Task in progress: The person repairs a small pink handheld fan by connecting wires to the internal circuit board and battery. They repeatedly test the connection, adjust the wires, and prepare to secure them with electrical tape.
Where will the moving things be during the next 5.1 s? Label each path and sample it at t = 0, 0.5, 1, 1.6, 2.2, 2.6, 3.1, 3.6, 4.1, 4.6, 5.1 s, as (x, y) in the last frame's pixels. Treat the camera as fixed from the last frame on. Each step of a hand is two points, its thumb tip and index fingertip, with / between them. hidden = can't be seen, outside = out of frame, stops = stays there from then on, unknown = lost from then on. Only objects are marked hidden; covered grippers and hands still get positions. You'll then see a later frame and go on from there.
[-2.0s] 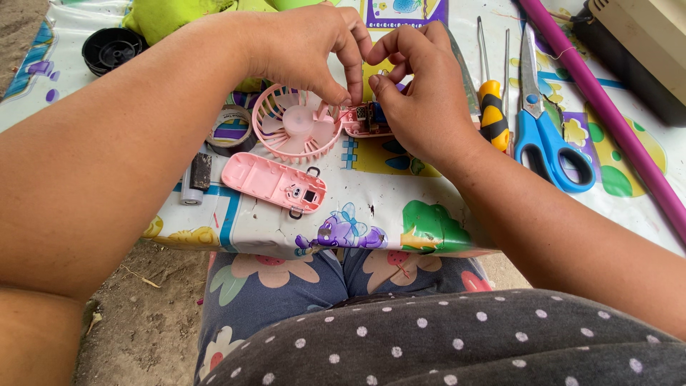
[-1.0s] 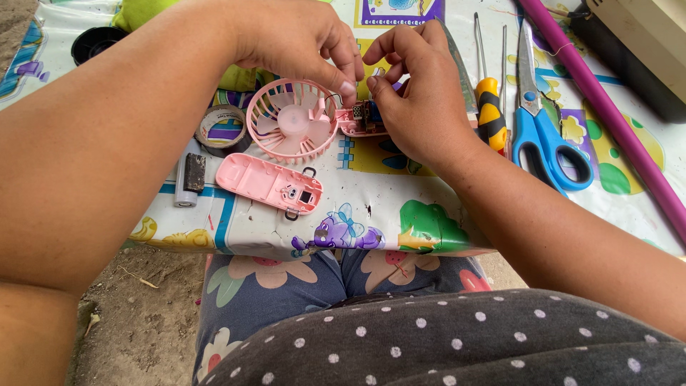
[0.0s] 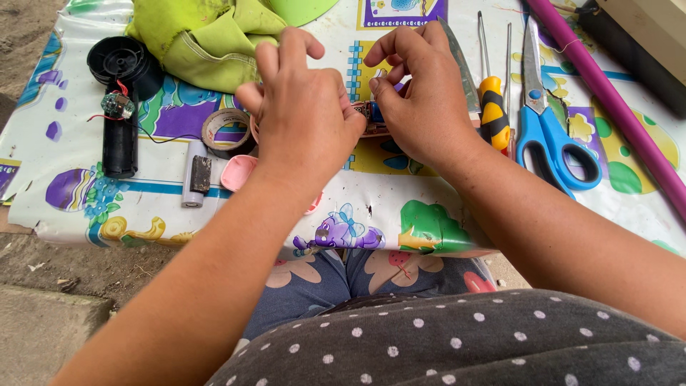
left hand: (348, 120)/(341, 115) (345, 118)/(340, 123) (346, 114)/(341, 119) (344, 113)/(342, 120) (350, 125)/(345, 127) (345, 108)/(345, 105) (328, 76)/(344, 70) (315, 82)/(319, 71) (332, 118)/(333, 108) (346, 129)/(328, 103) (342, 125)/(328, 104)
right hand: (379, 79)/(375, 63) (361, 100)/(354, 93) (356, 101)/(344, 91) (358, 106)/(356, 94) (359, 112)/(346, 97) (352, 77)/(348, 71) (361, 105)/(368, 94) (343, 110)/(364, 100) (355, 112)/(368, 98) (353, 115)/(350, 117) (370, 70)/(374, 65)

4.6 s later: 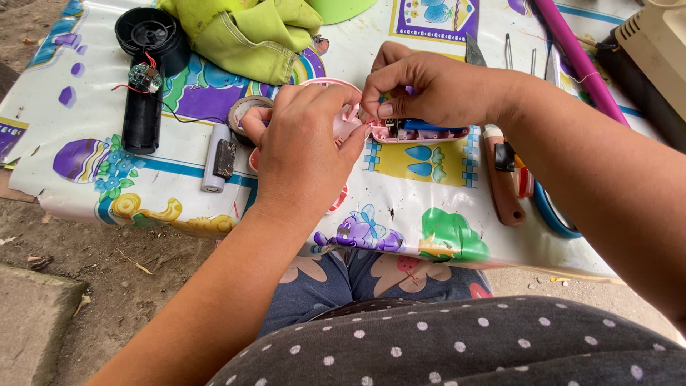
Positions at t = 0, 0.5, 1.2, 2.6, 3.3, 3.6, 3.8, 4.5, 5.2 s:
left hand: (367, 134)/(355, 107) (364, 130)/(355, 107) (366, 132)/(353, 107) (362, 135)/(366, 94) (358, 116)/(355, 112) (364, 115)/(352, 111) (359, 109)/(353, 109) (353, 102)/(350, 104) (356, 103)/(352, 103)
right hand: (374, 122)/(371, 123) (394, 80)/(398, 77) (380, 118)/(365, 119) (384, 109)/(384, 100) (385, 107)/(376, 107) (389, 113)/(378, 120) (394, 91)/(377, 82) (379, 107)/(394, 96) (384, 106)/(382, 99)

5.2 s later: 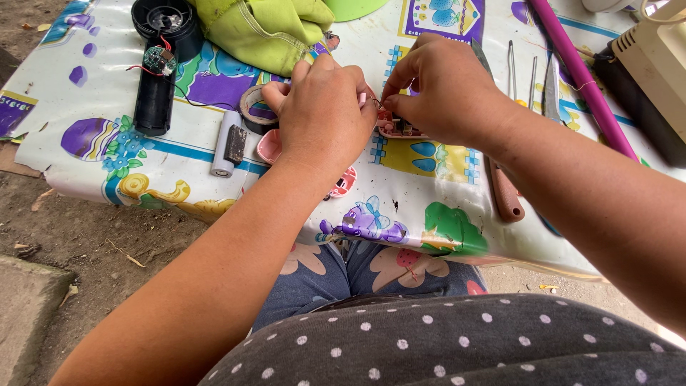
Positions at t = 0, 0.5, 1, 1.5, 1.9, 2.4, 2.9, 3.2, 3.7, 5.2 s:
right hand: (393, 104)/(391, 96) (410, 84)/(410, 76) (386, 107)/(386, 99) (409, 95)/(391, 110) (387, 78)/(392, 80) (373, 94)/(387, 102) (377, 99)/(387, 103) (381, 104)/(392, 92) (399, 99)/(378, 104) (404, 79)/(403, 73)

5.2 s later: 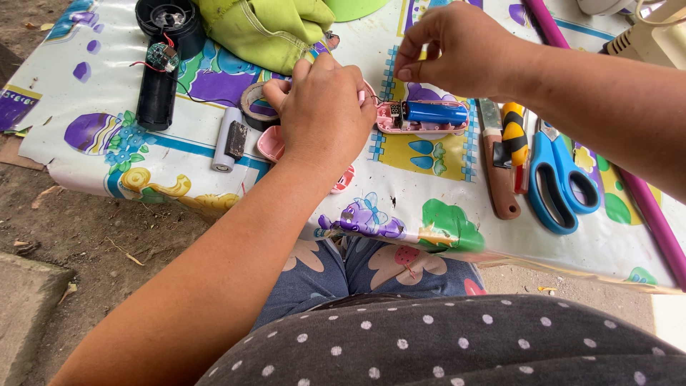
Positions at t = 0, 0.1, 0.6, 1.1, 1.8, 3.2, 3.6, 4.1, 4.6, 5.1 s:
right hand: (404, 78)/(403, 72) (396, 87)/(397, 76) (394, 101)/(384, 97) (392, 78)/(390, 65) (371, 92)/(387, 90) (388, 99)/(389, 93) (400, 104)/(383, 103) (386, 96)/(386, 90) (388, 98)/(385, 92) (399, 76)/(386, 71)

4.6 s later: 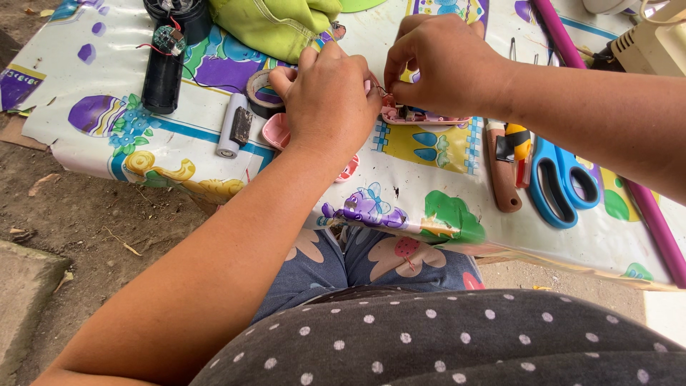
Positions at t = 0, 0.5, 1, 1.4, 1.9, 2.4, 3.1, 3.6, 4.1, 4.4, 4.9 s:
right hand: (396, 92)/(393, 86) (409, 70)/(396, 64) (392, 91)/(389, 86) (408, 79)/(384, 79) (382, 73)/(394, 86) (376, 87)/(389, 88) (393, 90)/(373, 75) (398, 98)/(391, 85) (400, 94)/(395, 85) (408, 87)/(399, 86) (384, 78)/(401, 81)

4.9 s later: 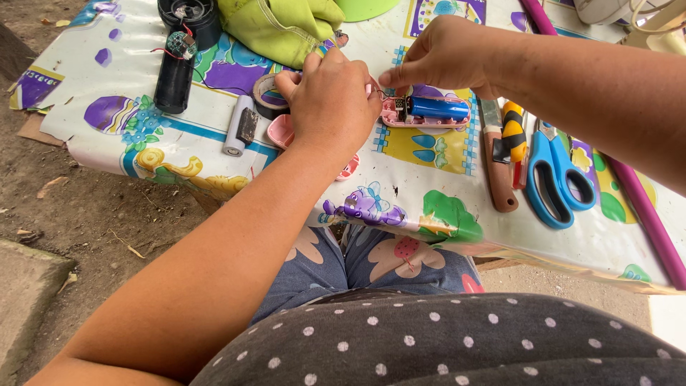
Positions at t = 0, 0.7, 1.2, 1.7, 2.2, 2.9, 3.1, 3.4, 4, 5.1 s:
right hand: (386, 83)/(403, 87) (392, 95)/(390, 88) (394, 93)/(392, 86) (399, 96)/(393, 86) (415, 87)/(398, 76) (396, 102)/(398, 95) (390, 100)/(390, 93) (399, 100)/(394, 92) stops

